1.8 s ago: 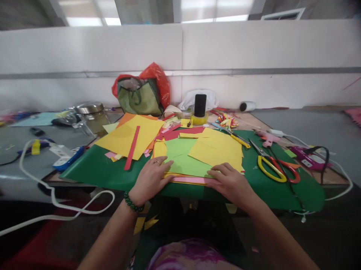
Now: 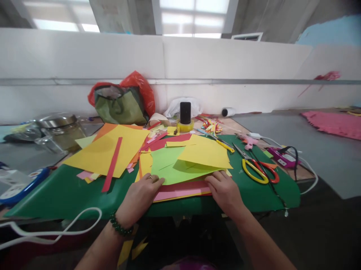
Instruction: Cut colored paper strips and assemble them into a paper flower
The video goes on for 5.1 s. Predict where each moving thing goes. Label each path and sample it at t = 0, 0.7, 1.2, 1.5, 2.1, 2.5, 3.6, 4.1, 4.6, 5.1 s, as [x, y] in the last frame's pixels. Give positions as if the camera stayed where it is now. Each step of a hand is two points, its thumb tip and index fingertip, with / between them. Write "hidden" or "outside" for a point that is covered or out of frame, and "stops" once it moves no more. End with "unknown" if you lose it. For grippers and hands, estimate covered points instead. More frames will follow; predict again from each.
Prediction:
red paper strips: [113, 164] [113, 164] [113, 164] [113, 164] [113, 164] [113, 164] [113, 164] [132, 134] [113, 132] [121, 128]
left hand: [155, 185]/[162, 183] [151, 182]/[152, 173] [78, 173]/[77, 176] [90, 174]/[85, 175] [133, 168]/[134, 151] unknown
right hand: [208, 179]/[204, 183] [199, 195]/[194, 194] [199, 197]/[194, 193] [199, 198]/[194, 193] [198, 197]/[195, 193] [199, 197]/[195, 192] [202, 204]/[194, 198] [161, 138]/[160, 141] [147, 126]/[149, 124] [150, 105]/[150, 102]

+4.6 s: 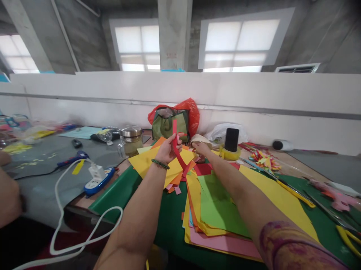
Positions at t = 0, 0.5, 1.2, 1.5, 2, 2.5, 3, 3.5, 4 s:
red paper strips: [176, 148] [190, 147] [251, 139] [249, 147] [198, 154] [187, 150] [153, 158] [172, 155] [183, 160]
left hand: [177, 134]/[182, 134] [197, 142]/[201, 139] [211, 164]/[211, 166] [207, 144]/[207, 143] [198, 142]/[204, 143] [183, 135]/[187, 136] [151, 130]/[152, 134] [173, 154]/[169, 152] [183, 137]/[187, 138]
right hand: [193, 145]/[194, 143] [216, 129]/[215, 126] [272, 117]/[273, 124] [244, 134]/[246, 137] [205, 129]/[201, 127] unknown

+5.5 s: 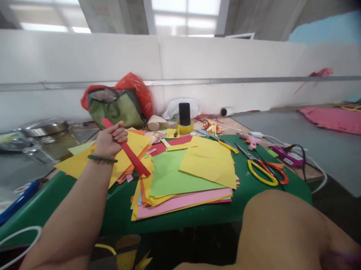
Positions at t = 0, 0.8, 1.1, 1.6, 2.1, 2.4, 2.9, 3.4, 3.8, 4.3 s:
red paper strips: [127, 150] [134, 131] [137, 124] [140, 153] [143, 153] [140, 152] [142, 150] [94, 172] [92, 173] [121, 174]

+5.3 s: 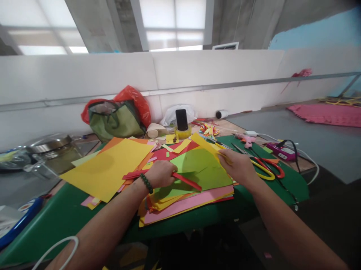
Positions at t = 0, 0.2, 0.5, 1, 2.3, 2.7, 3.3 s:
red paper strips: [180, 178] [179, 180] [147, 141] [146, 138] [138, 167] [129, 160] [39, 192]
yellow paper sheet: [210, 147] [204, 147] [196, 152] [177, 173] [169, 181] stops
left hand: [172, 176]/[173, 177] [177, 181]/[177, 179] [154, 142]/[154, 149] [143, 142]/[146, 144] [162, 157]/[167, 158] [137, 124]/[134, 134] [41, 144]/[38, 148]
right hand: [220, 155]/[216, 154] [215, 161]/[210, 160] [207, 169]/[201, 170] [192, 192]/[188, 193] [214, 139]/[216, 143] [196, 169]/[190, 162] [134, 173]/[125, 171]

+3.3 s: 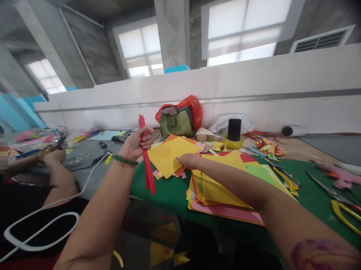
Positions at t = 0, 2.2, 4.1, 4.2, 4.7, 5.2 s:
red paper strips: [146, 155] [160, 161] [172, 149] [166, 197] [176, 158] [178, 138]
yellow-topped stack of colored sheets: [171, 155] [177, 141] [217, 166] [215, 183] [210, 183] [232, 141]
left hand: [150, 129]/[152, 131] [163, 140]/[163, 141] [186, 154]/[188, 153] [183, 165]/[185, 167] [193, 169]/[189, 169] [197, 139]/[193, 135]
right hand: [183, 164]/[177, 160] [193, 144]/[189, 141] [226, 178]/[213, 172] [221, 196]/[209, 188] [234, 178]/[232, 155] [267, 153]/[258, 143]

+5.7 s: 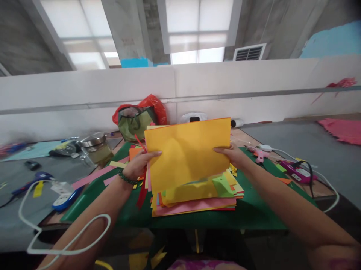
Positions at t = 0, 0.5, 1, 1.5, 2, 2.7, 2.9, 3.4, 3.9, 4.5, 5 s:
red paper strips: [143, 184] [156, 208] [161, 191] [160, 187] stops
yellow-topped stack of colored sheets: [188, 154] [197, 172] [197, 177] [197, 181] [195, 182] [197, 181] [197, 181] [198, 181] [196, 182] stops
left hand: [163, 153]/[164, 149] [172, 168]/[174, 168] [177, 173]/[174, 173] [176, 172]/[175, 172] [177, 172]/[175, 173] stops
right hand: [214, 149]/[211, 146] [217, 165]/[213, 161] [218, 158]/[222, 164] [220, 162]/[218, 159] [219, 159]/[219, 157] [220, 160]/[217, 163] [219, 162]/[216, 163] [220, 161]/[217, 168] [219, 162]/[221, 155] [221, 161]/[218, 158] [217, 161]/[218, 163]

